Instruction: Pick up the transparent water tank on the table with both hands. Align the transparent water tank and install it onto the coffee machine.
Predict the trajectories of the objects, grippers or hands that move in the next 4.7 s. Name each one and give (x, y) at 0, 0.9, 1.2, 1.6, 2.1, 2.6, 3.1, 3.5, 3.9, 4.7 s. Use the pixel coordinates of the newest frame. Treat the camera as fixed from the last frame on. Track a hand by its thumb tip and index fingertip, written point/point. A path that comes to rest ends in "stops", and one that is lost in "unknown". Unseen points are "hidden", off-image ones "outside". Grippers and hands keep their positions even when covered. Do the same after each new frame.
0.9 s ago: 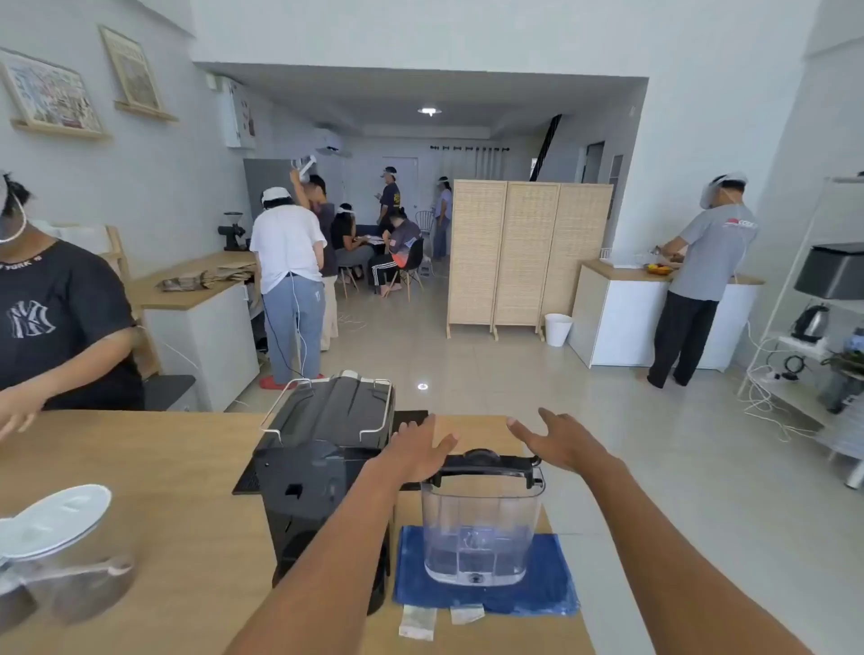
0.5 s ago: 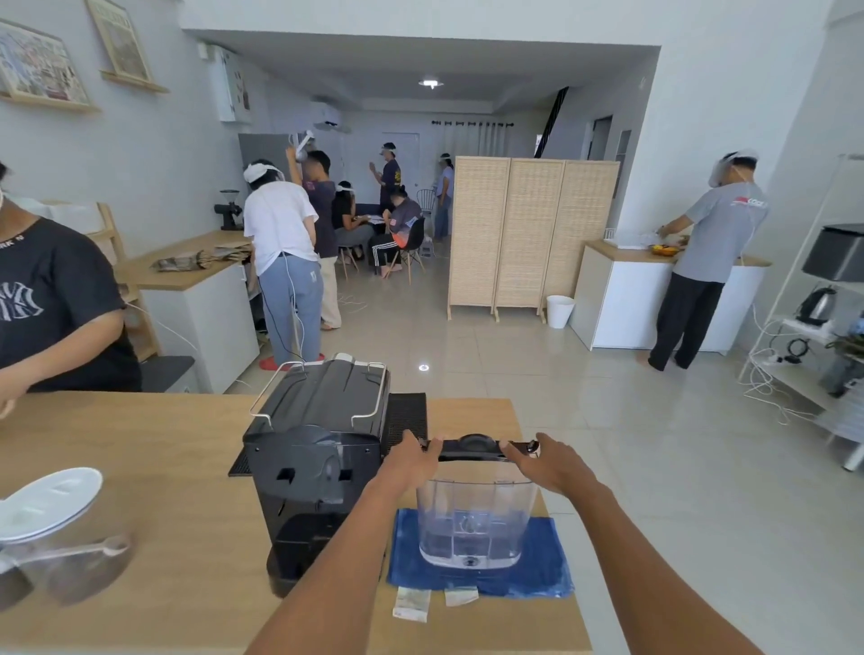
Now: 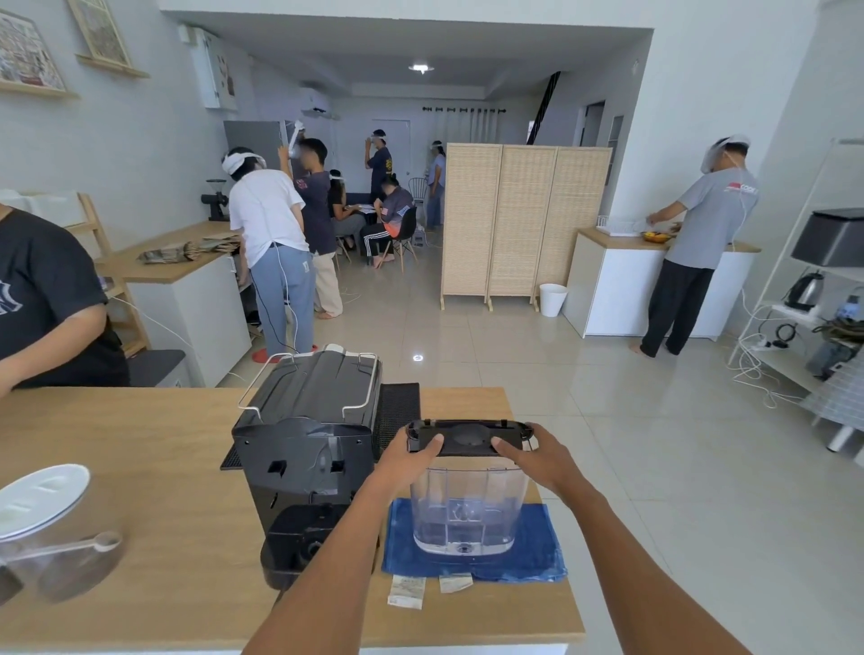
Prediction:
transparent water tank with black lid: (467, 490) (466, 492) (465, 492) (464, 497) (464, 498) (465, 493) (465, 491) (468, 488) (463, 491) (309, 487)
left hand: (444, 435)/(422, 427) (431, 435)/(412, 404) (445, 448)/(412, 400) (438, 421)/(424, 412) (457, 449)/(431, 413) (449, 457)/(435, 422) (451, 465)/(436, 421) (447, 487)/(427, 425) (440, 489)/(418, 423) (278, 482)/(236, 410)
right hand: (495, 439)/(512, 429) (498, 446)/(524, 405) (494, 443)/(518, 408) (490, 467)/(511, 419) (474, 490)/(508, 419) (479, 467)/(499, 423) (487, 469)/(503, 424) (487, 491)/(509, 428) (485, 495)/(502, 427) (334, 486)/(373, 398)

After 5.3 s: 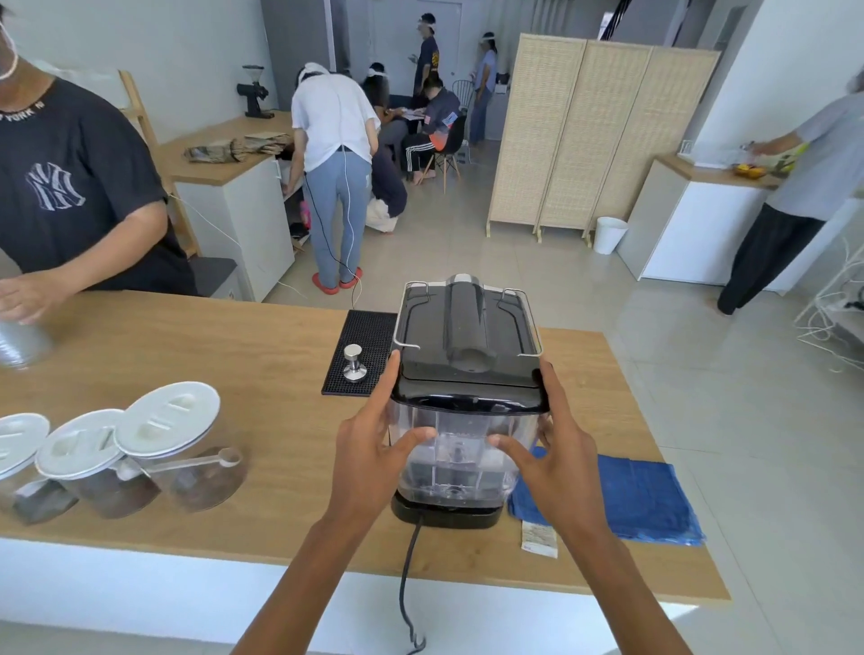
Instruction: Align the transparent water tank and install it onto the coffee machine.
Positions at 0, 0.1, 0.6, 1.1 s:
left hand: (436, 421)/(391, 349) (433, 423)/(393, 350) (429, 439)/(391, 370) (428, 441)/(386, 373)
right hand: (489, 435)/(545, 358) (487, 433)/(544, 360) (485, 448)/(544, 381) (482, 448)/(549, 380)

